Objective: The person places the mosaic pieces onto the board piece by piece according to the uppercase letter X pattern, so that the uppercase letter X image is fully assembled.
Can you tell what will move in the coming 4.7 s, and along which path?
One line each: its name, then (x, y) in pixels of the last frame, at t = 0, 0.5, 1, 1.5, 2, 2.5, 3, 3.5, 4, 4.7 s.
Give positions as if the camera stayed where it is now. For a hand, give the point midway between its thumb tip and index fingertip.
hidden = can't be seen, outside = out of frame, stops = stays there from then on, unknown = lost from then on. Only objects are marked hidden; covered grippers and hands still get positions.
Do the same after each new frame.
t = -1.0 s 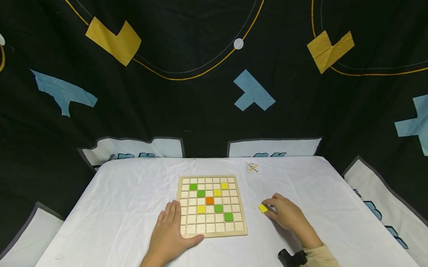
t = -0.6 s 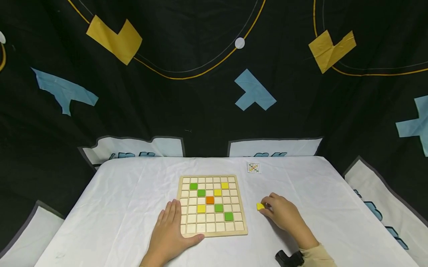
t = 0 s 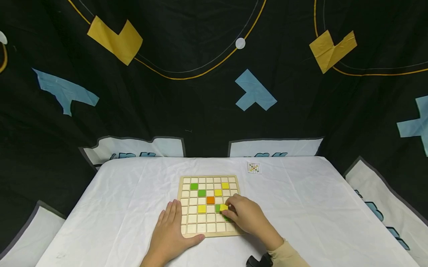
yellow square mosaic tile: (224, 208) (194, 219) stops
right hand: (219, 209) (191, 219) (189, 219) (189, 219) (188, 220) (188, 219) (188, 220) (201, 209) (228, 211) unknown

